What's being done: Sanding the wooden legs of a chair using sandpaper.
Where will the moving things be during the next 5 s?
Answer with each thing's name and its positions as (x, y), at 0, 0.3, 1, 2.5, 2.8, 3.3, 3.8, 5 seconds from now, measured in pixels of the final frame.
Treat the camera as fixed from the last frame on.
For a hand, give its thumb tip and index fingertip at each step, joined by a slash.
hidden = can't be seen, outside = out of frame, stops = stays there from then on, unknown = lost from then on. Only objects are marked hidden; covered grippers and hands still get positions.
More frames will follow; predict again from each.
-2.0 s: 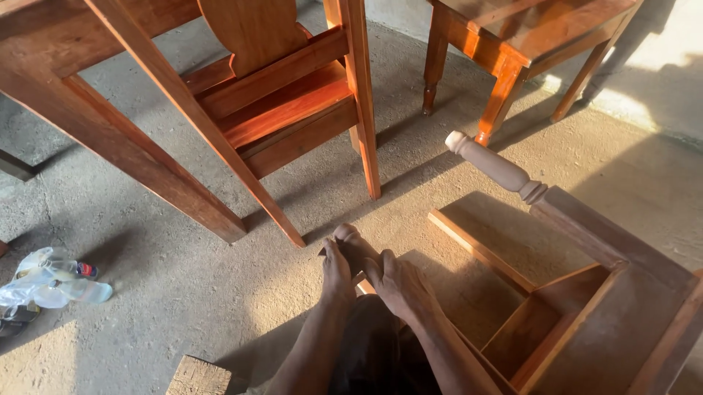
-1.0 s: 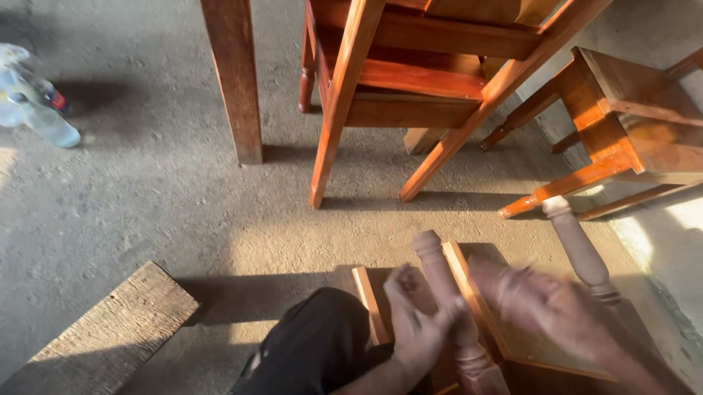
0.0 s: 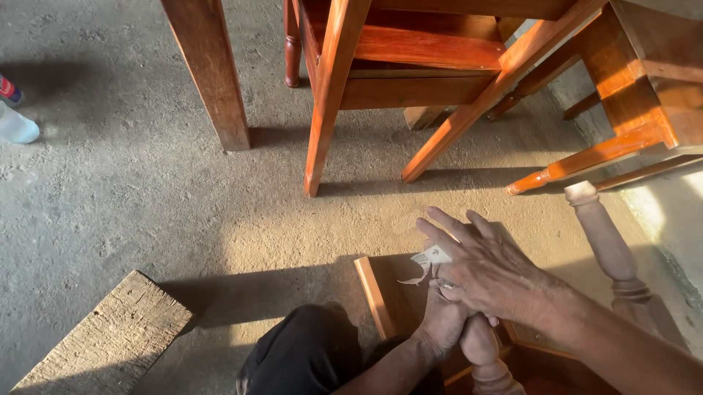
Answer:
small folded piece of sandpaper: (432, 260) (435, 255) (458, 247) (443, 257) (462, 251) (443, 255) (427, 261) (475, 342)
left hand: (485, 282)/(488, 278) (485, 279)/(489, 273) (485, 288)/(485, 288) (487, 285)/(487, 276) (490, 297)/(489, 293) (495, 291)/(495, 283) (488, 288)/(492, 285) (471, 341)/(480, 344)
right hand: (452, 294)/(451, 287) (456, 291)/(460, 290) (462, 278)/(455, 269) (455, 287)/(442, 280) (476, 269)/(456, 269) (452, 275)/(441, 281) (429, 284)/(415, 279) (481, 368)/(476, 325)

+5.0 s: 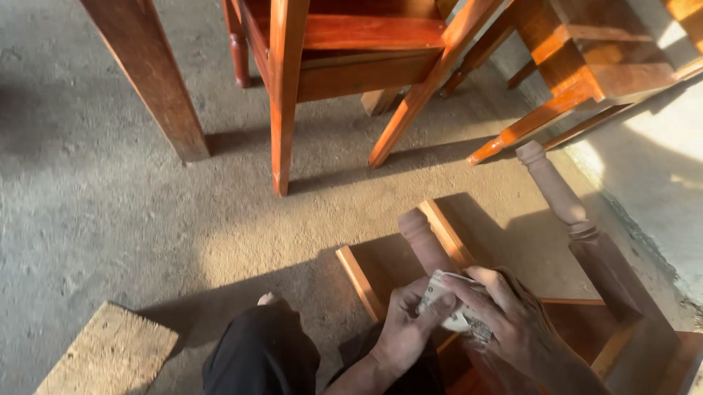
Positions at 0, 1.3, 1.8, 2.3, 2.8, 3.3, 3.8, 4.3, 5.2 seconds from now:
small folded piece of sandpaper: (455, 304) (482, 276) (395, 250) (415, 246) (435, 242) (457, 237) hidden hidden hidden
left hand: (451, 303)/(459, 305) (452, 284)/(440, 263) (472, 293)/(474, 282) (468, 282)/(476, 273) (479, 291)/(484, 279) (471, 293)/(480, 274) (475, 283)/(483, 276) (482, 281)/(483, 275) (474, 288)/(481, 280)
right hand: (464, 327)/(452, 287) (473, 286)/(467, 269) (409, 256)/(403, 248) (404, 259)/(398, 253) (402, 257)/(403, 251) (451, 255)/(446, 246) (405, 258)/(403, 258) (402, 244)/(406, 243) (417, 255)/(411, 254)

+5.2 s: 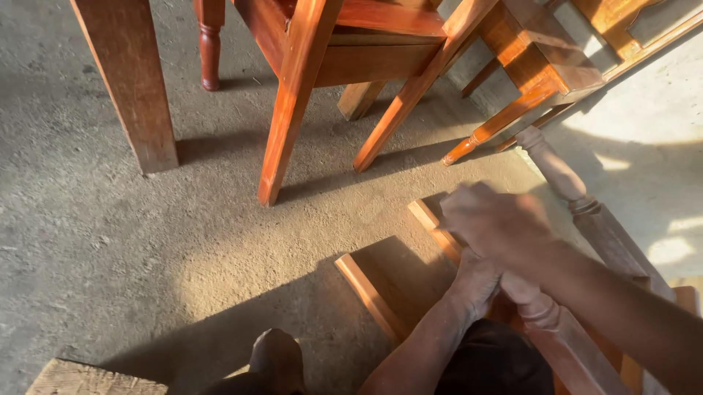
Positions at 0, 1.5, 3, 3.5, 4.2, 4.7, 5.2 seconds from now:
small folded piece of sandpaper: hidden hidden (510, 184) (429, 197) (415, 209) (438, 200) (435, 206)
right hand: (465, 229)/(459, 229) (460, 215)/(459, 206) (496, 190)/(503, 181) (447, 206)/(432, 195) (425, 208)/(426, 204) (437, 213)/(436, 197) (436, 219)/(443, 206)

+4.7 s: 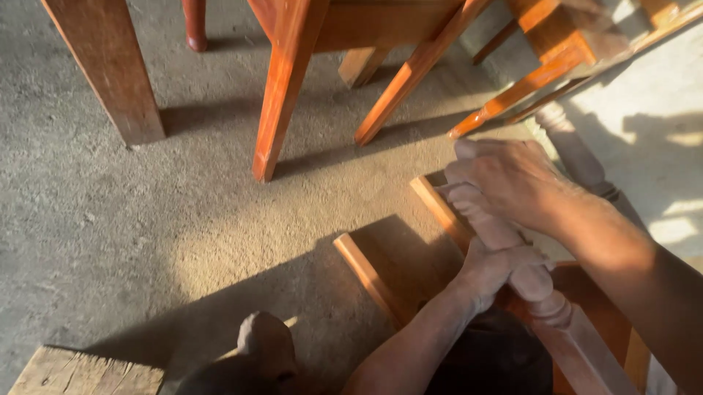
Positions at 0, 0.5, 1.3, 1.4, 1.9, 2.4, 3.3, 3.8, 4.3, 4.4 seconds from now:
small folded piece of sandpaper: (453, 185) (449, 193) (490, 181) (474, 181) (499, 180) (457, 230) (493, 210) (522, 194) (472, 225) (465, 230)
left hand: (537, 255)/(536, 244) (545, 251)/(543, 237) (536, 242)/(528, 225) (533, 244)/(528, 227) (537, 249)/(534, 234) (540, 236)/(525, 209) (541, 238)/(530, 214) (545, 258)/(540, 243) (548, 259)/(544, 234) (543, 258)/(540, 234)
right hand: (451, 200)/(450, 181) (451, 207)/(459, 193) (530, 128)/(481, 143) (519, 141)/(467, 154) (485, 191)/(488, 186) (495, 213)/(473, 216) (489, 222)/(477, 225) (503, 193)/(481, 201) (488, 235)/(465, 220) (494, 219)/(481, 220)

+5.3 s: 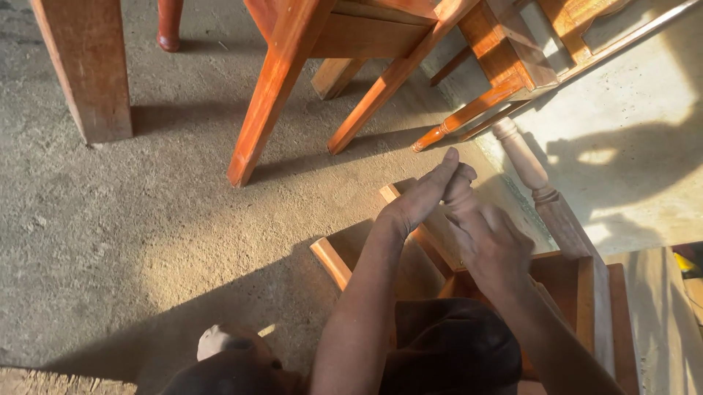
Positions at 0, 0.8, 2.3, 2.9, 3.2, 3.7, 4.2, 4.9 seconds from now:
small folded piece of sandpaper: (457, 223) hidden (468, 272) (474, 281) (475, 273) (452, 241) (472, 255) (488, 209)
left hand: (451, 149)/(474, 177) (442, 148)/(469, 180) (465, 172)/(459, 195) (464, 170)/(461, 193) (467, 170)/(463, 191) (469, 171)/(463, 194) (467, 172)/(463, 194) (451, 174)/(477, 175)
right hand: (453, 229)/(463, 215) (451, 207)/(458, 201) (479, 279)/(467, 266) (488, 289)/(490, 285) (485, 280)/(491, 275) (463, 253)/(469, 250) (470, 261)/(488, 261) (469, 212)/(486, 216)

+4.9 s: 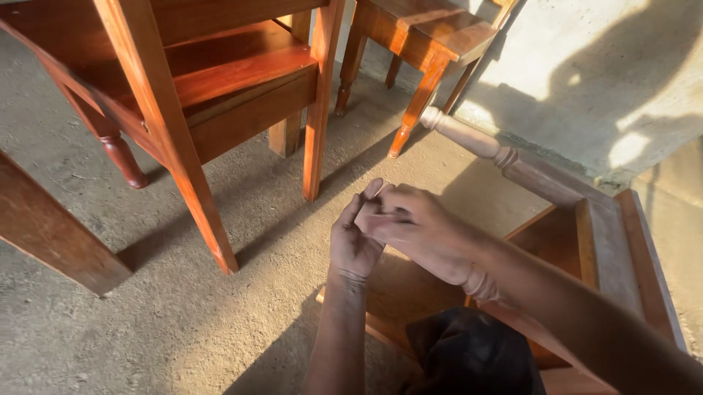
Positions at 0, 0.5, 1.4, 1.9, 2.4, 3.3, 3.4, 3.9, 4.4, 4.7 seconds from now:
small folded piece of sandpaper: (392, 218) (418, 225) (349, 235) (356, 239) (351, 240) (342, 242) (341, 242) (346, 233) hidden hidden
left hand: (355, 196)/(379, 183) (347, 195)/(372, 177) (402, 242)/(427, 237) (383, 281)/(403, 281) (404, 219)/(429, 220) (395, 215)/(420, 217) (395, 215)/(420, 217) (389, 211)/(415, 212) (386, 216)/(411, 210) (392, 218)/(415, 211)
right hand: (374, 232)/(396, 224) (407, 245)/(419, 239) (367, 230)/(362, 230) (374, 227)/(370, 228) (357, 232)/(353, 230) (361, 232)/(350, 229) (364, 231)/(341, 234) (354, 235)/(349, 233) (345, 231)/(340, 222) (373, 224)/(355, 224)

